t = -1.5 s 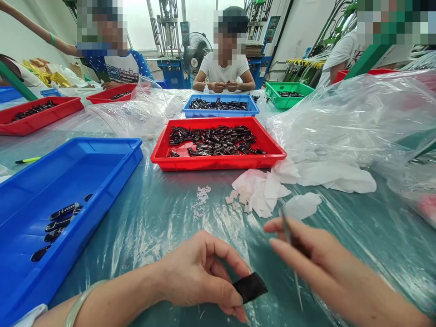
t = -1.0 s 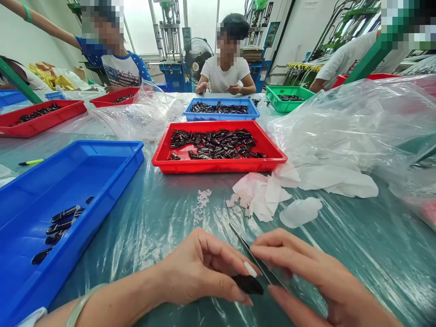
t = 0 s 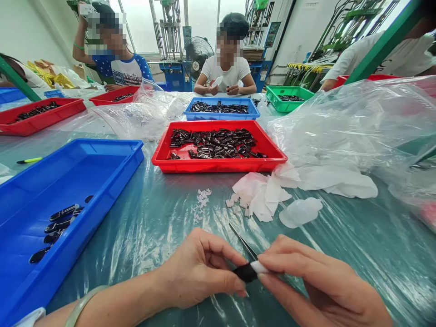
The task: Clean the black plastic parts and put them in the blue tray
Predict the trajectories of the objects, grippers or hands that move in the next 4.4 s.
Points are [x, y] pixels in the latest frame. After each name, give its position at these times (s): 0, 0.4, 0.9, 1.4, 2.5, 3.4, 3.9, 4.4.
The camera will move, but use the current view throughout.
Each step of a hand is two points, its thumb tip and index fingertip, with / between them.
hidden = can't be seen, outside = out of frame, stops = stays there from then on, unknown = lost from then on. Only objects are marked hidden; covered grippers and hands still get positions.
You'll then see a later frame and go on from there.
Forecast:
black plastic part: [246, 272] [244, 267] [242, 269] [235, 250] [247, 281] [248, 284] [250, 287] [251, 292]
translucent squeeze bottle: [300, 213] [300, 213] [300, 213] [298, 210] [282, 251] [281, 255] [283, 259] [284, 262]
left hand: [250, 293]/[253, 270] [250, 282]/[249, 266] [250, 289]/[246, 272] [246, 266]/[240, 253] [253, 299]/[254, 287] [252, 301]/[254, 290] [250, 305]/[253, 292] [252, 307]/[253, 290]
right hand: [265, 276]/[259, 268] [262, 279]/[259, 274] [262, 274]/[254, 266] [282, 211]/[283, 193] [297, 236]/[268, 232] [294, 246]/[266, 240] [293, 244]/[267, 242] [294, 253]/[267, 250]

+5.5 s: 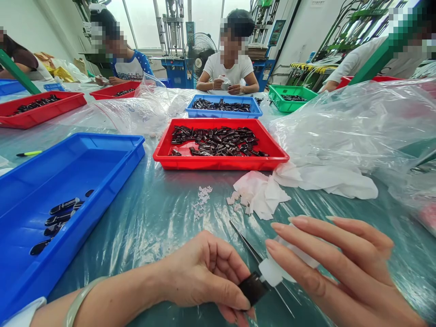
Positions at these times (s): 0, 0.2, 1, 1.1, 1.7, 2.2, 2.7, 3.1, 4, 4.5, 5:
black plastic part: [253, 289] [254, 289] [253, 291] [253, 290] [253, 301] [241, 260] [237, 255] [234, 262] stops
translucent squeeze bottle: [285, 259] [285, 259] [288, 264] [289, 265] [291, 248] [295, 216] stops
small translucent end cap: hidden hidden hidden hidden hidden hidden hidden [232, 201] [239, 263] [236, 261] [236, 260]
left hand: [253, 307]/[257, 296] [254, 309]/[257, 298] [252, 310]/[257, 295] [252, 310]/[257, 296] [253, 316]/[255, 298] [249, 279]/[241, 260] [247, 273]/[241, 258] [240, 274]/[244, 265] [240, 277]/[247, 273] stops
right hand: [304, 268]/[270, 250] [302, 270]/[268, 248] [304, 267]/[272, 253] [306, 266]/[273, 255] [298, 237]/[278, 224] [280, 219]/[283, 211] [307, 216]/[314, 192] [248, 213]/[231, 209] [249, 259]/[241, 262] [249, 270]/[236, 272] [250, 276]/[234, 272]

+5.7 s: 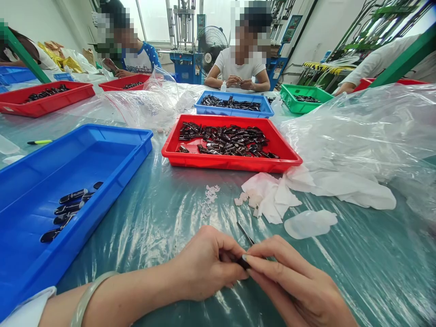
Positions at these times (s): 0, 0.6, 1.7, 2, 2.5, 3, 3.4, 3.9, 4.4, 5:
black plastic part: [243, 263] [242, 267] [248, 292] [241, 315] [244, 301] [244, 302] [252, 292] [252, 280] [248, 271] [245, 267]
small translucent end cap: [245, 259] hidden [252, 282] [223, 315] [227, 296] [229, 297] [256, 285] [258, 273] [254, 263] [250, 257]
left hand: [249, 274]/[255, 275] [254, 243]/[245, 271] [258, 323]/[256, 302] outside [249, 321]/[268, 304] outside/[267, 307] [260, 324]/[265, 299] [264, 311]/[267, 292] [257, 297]/[265, 285] [252, 289]/[252, 289]
right hand: [260, 272]/[242, 270] [262, 249]/[243, 238] [227, 217]/[225, 226] [253, 239]/[252, 249] [255, 242]/[251, 233] [260, 242]/[260, 243] [268, 261]/[270, 264] [269, 275]/[260, 268] [263, 281]/[252, 266] [256, 272]/[245, 259]

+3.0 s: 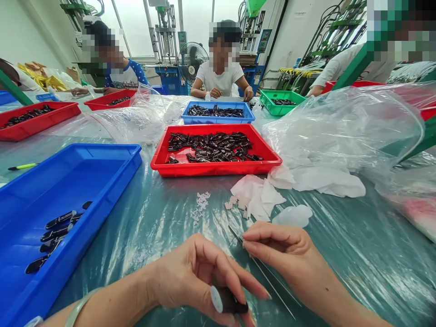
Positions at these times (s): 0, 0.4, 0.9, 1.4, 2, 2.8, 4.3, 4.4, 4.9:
black plastic part: [229, 301] [239, 292] [238, 280] [235, 272] [233, 268] [234, 268] [237, 260] [236, 260] [268, 239]
small translucent end cap: [216, 299] [242, 285] [243, 272] [240, 264] [237, 258] hidden [253, 260] [253, 260] [292, 247]
left hand: [235, 323]/[249, 302] [246, 320]/[251, 296] [250, 308]/[254, 290] [245, 296]/[252, 283] [241, 289]/[241, 289] [245, 287]/[240, 289] [241, 276]/[229, 256] [242, 276]/[228, 256] [224, 223]/[220, 221]
right hand: [244, 242]/[245, 243] [252, 259]/[252, 262] [253, 273]/[238, 266] [249, 280]/[234, 266] [244, 272]/[230, 260] [244, 267]/[233, 269] [245, 272]/[238, 248] [245, 270]/[238, 247] [277, 254]/[276, 232]

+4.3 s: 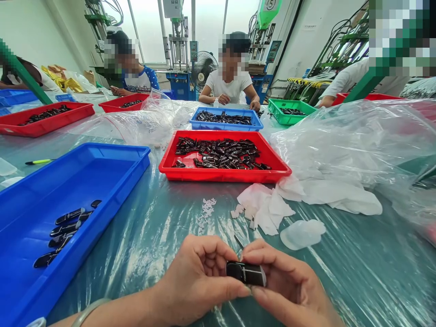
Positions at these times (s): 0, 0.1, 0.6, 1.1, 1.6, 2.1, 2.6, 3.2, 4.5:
black plastic part: [245, 273] [245, 273] [281, 254] [318, 192] [327, 194] [310, 204] [312, 208] [315, 209] [311, 193]
white wiping tissue: [264, 207] [264, 207] [264, 207] [264, 207] [264, 207] [270, 210] [283, 210] [293, 201] [286, 202]
small translucent end cap: [263, 275] [262, 275] [307, 265] hidden hidden hidden hidden hidden hidden
left hand: [250, 292]/[236, 268] [251, 292]/[235, 268] [233, 233]/[228, 230] [249, 222]/[241, 212] [309, 195]/[301, 185] [274, 195]/[266, 188] [307, 205]/[294, 202] [305, 195]/[293, 191] [287, 184]/[277, 177]
right hand: [254, 287]/[247, 261] [255, 286]/[248, 260] [290, 271]/[290, 247] [322, 185]/[315, 186] [330, 191]/[323, 187] [312, 201]/[304, 198] [297, 203]/[286, 199] [300, 195]/[288, 189] [317, 191]/[309, 188]

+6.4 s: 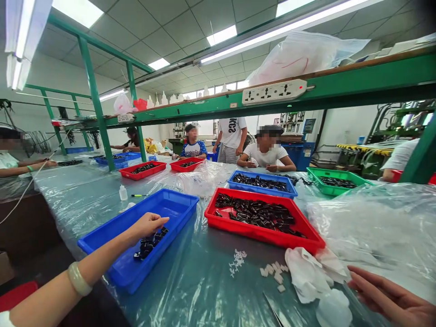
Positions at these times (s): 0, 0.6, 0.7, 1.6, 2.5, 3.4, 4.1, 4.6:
black plastic part: [200, 223] [166, 228] [163, 229] hidden hidden hidden hidden hidden
left hand: [170, 217]/[164, 228] [171, 223]/[166, 228] [171, 223]/[165, 229] [168, 224]/[165, 222] [257, 222]/[256, 216] [274, 229]/[274, 222] stops

